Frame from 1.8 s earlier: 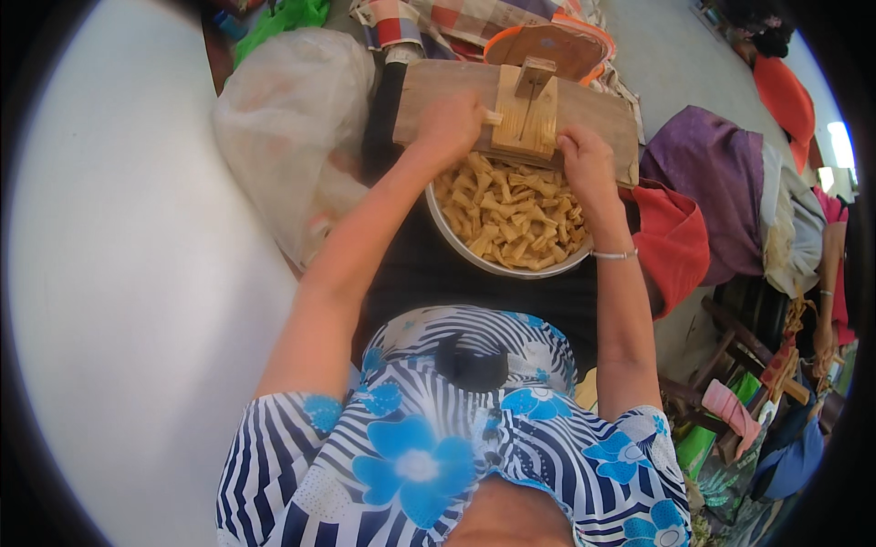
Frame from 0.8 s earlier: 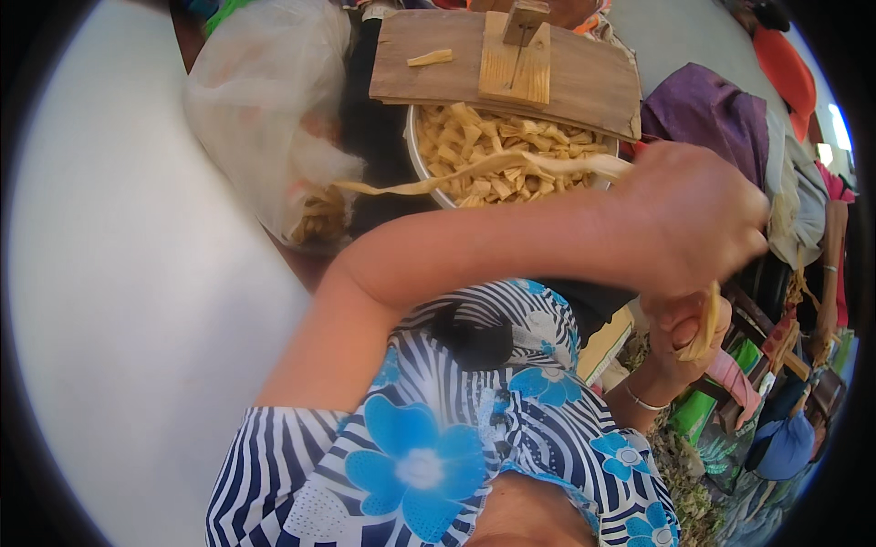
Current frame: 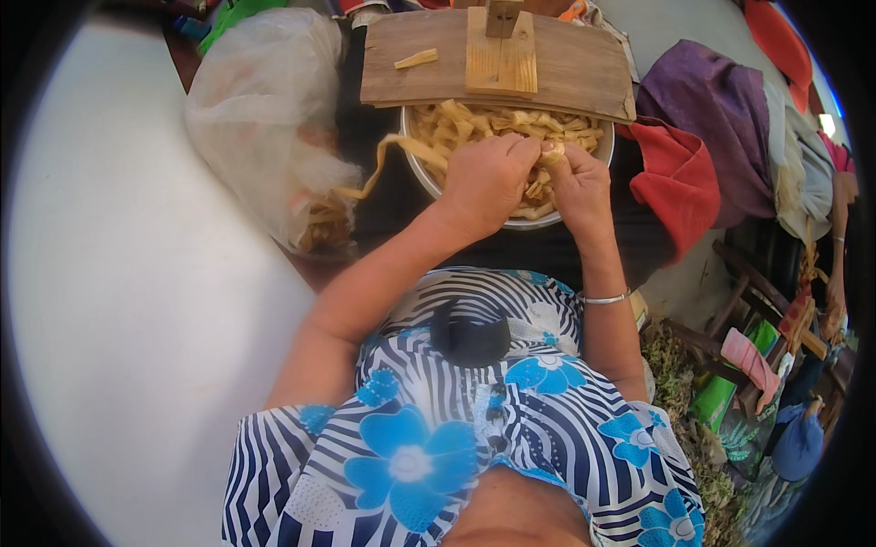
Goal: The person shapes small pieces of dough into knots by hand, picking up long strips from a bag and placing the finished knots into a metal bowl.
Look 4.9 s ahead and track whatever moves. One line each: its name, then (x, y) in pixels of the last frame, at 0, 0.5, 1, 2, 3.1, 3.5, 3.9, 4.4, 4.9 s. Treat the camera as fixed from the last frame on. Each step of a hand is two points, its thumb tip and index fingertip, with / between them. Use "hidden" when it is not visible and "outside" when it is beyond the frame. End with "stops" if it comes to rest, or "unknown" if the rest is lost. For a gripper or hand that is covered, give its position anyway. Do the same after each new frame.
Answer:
long pale yellow dough strip: (427, 153) (417, 128) (400, 141) (383, 122) (386, 134) (548, 121) (529, 143) (508, 159) (512, 157)
left hand: (526, 163)/(539, 144) (532, 147)/(528, 138) (483, 164)/(478, 161) (499, 110)/(496, 112) (504, 107)/(492, 116) (537, 130)/(551, 140) (527, 163)/(527, 170) (500, 184)/(502, 187) (498, 162)/(513, 143)
right hand: (548, 155)/(542, 154) (531, 153)/(523, 143) (562, 135)/(559, 115) (541, 100)/(535, 102) (527, 107)/(537, 120) (543, 119)/(528, 107) (535, 136)/(530, 120) (520, 152)/(519, 151) (512, 154)/(494, 158)

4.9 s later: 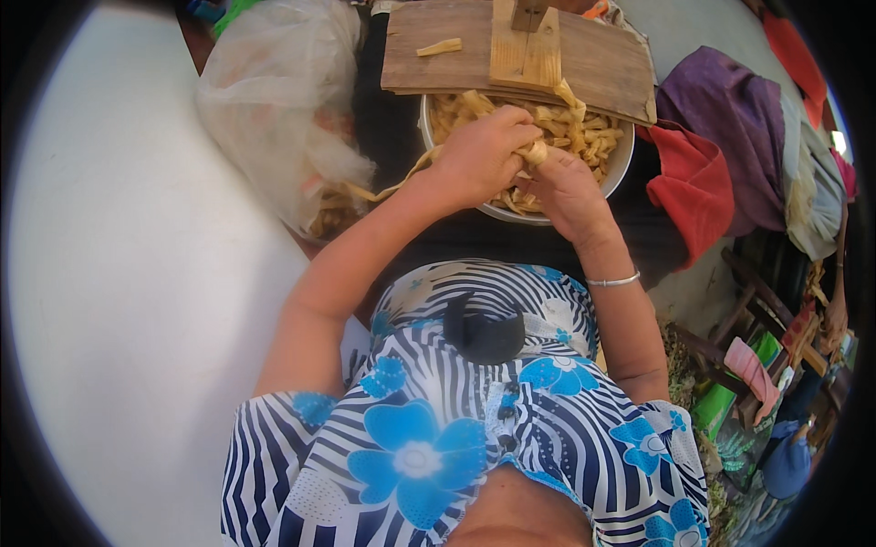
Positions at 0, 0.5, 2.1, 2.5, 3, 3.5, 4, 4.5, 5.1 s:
long pale yellow dough strip: (534, 152) (427, 182) (530, 92) (542, 71) (509, 55) (399, 171) (599, 184) (570, 162) (484, 222)
left hand: (520, 156)/(536, 138) (527, 140)/(529, 137) (514, 85)/(515, 94) (518, 62)/(514, 73) (494, 44)/(489, 46) (541, 147)/(533, 149) (616, 202)/(630, 180) (544, 164)/(563, 141) (545, 140)/(545, 144)
right hand: (534, 148)/(515, 151) (545, 140)/(543, 134) (559, 96)/(551, 94) (574, 75)/(567, 70) (552, 62)/(551, 61) (566, 116)/(570, 118) (629, 165)/(623, 124) (562, 154)/(547, 156) (576, 134)/(572, 123)

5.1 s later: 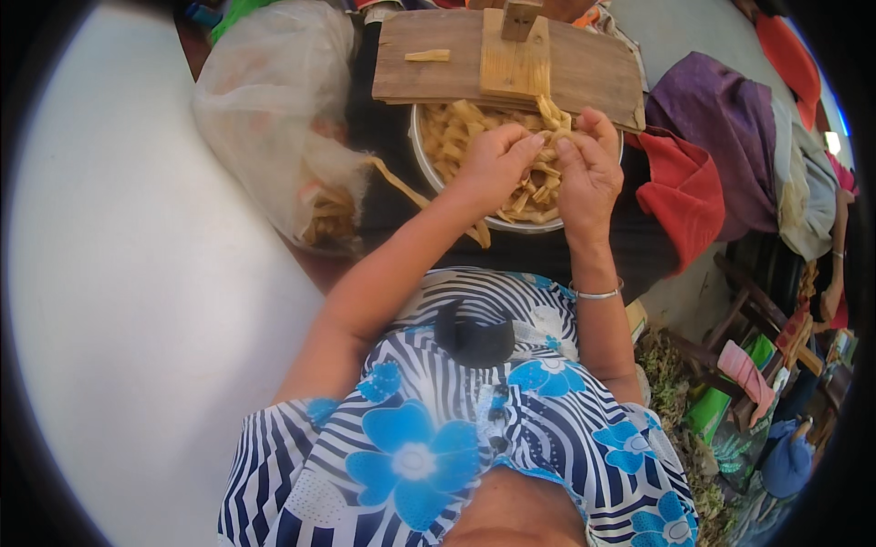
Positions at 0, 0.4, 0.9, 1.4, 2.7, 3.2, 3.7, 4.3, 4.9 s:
long pale yellow dough strip: (474, 230) (523, 144) (513, 88) (432, 168) (534, 168) (435, 180) (516, 155) (505, 64) (525, 112)
left hand: (535, 149)/(535, 153) (512, 155)/(510, 145) (497, 80)/(496, 93) (489, 63)/(482, 68) (515, 180)/(527, 164) (541, 146)/(536, 140) (504, 157)/(503, 145) (490, 59)/(487, 59) (520, 105)/(510, 106)
right hand: (565, 143)/(561, 132) (565, 131)/(562, 106) (549, 92)/(547, 95) (542, 83)/(543, 84) (534, 165)/(532, 167) (544, 150)/(538, 140) (586, 121)/(572, 107) (542, 70)/(541, 70) (525, 120)/(530, 133)

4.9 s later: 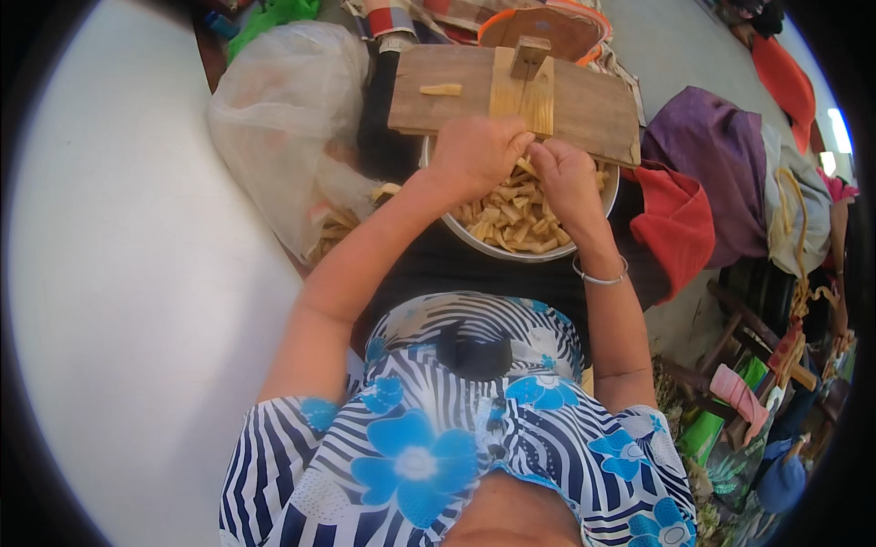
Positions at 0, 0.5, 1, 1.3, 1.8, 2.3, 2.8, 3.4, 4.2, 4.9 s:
long pale yellow dough strip: (528, 148) (537, 163) (543, 202) (438, 198) (516, 191) (529, 139) (496, 98) (510, 181) (522, 181) (522, 202)
left hand: (525, 141)/(515, 141) (540, 188)/(545, 190) (527, 212)/(540, 189) (544, 195)/(540, 182) (506, 207)/(504, 203) (512, 137)/(511, 136) (489, 94)/(482, 92) (516, 143)/(501, 147) (520, 204)/(520, 211) (522, 215)/(529, 186)
right hand: (529, 155)/(532, 167) (546, 165)/(542, 138) (540, 200)/(519, 199) (539, 195)/(530, 186) (569, 172)/(558, 163) (556, 140)/(548, 139) (551, 120)/(551, 116) (521, 178)/(525, 195) (533, 181)/(531, 169) (524, 200)/(507, 182)

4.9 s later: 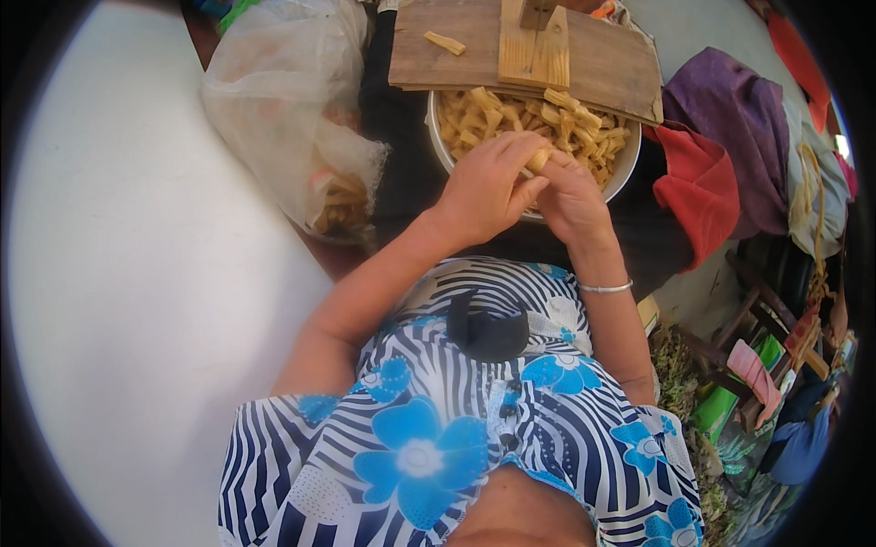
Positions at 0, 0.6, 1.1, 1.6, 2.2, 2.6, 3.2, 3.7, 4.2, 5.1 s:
long pale yellow dough strip: (538, 160) (531, 139) (538, 151) (540, 116) (526, 60) outside hidden hidden hidden hidden
long pale yellow dough strip: hidden hidden hidden hidden hidden hidden hidden (359, 179) (408, 223) (520, 183)
left hand: (539, 173)/(545, 142) (529, 140)/(534, 146) (519, 159)/(522, 148) (521, 119)/(523, 119) (513, 48)/(505, 47) outside (369, 177)/(370, 190) (353, 182)/(349, 181) (484, 147)/(498, 153) (441, 140)/(432, 133)
right hand: (540, 157)/(521, 138) (543, 150)/(537, 136) (559, 150)/(566, 118) (567, 120)/(556, 115) (560, 72)/(561, 67) (570, 127)/(568, 111) (576, 141)/(578, 127) (563, 161)/(564, 136) (550, 189)/(551, 155) (667, 215)/(648, 203)

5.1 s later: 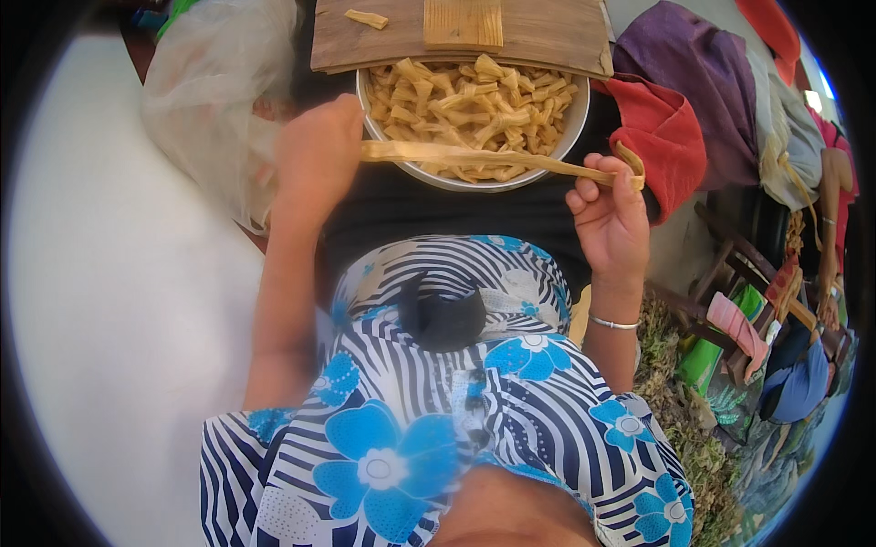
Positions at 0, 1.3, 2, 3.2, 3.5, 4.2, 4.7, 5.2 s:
long pale yellow dough strip: (458, 155) (383, 161) (521, 91) (505, 84) (444, 168) (367, 151) (356, 164) (309, 181)
left hand: (370, 120)/(361, 114) (517, 85)/(498, 105) (509, 110)/(514, 116) (496, 86)/(493, 87) (455, 129)/(455, 134) (453, 58)/(453, 62) (440, 11)/(434, 10) (509, 79)/(511, 89)
right hand: (627, 174)/(605, 162) (523, 134)/(526, 148) (533, 86)/(521, 68) (501, 101)/(499, 88) (516, 98)/(507, 91) (511, 58)/(507, 58) (497, 28)/(498, 25) (520, 59)/(521, 66)

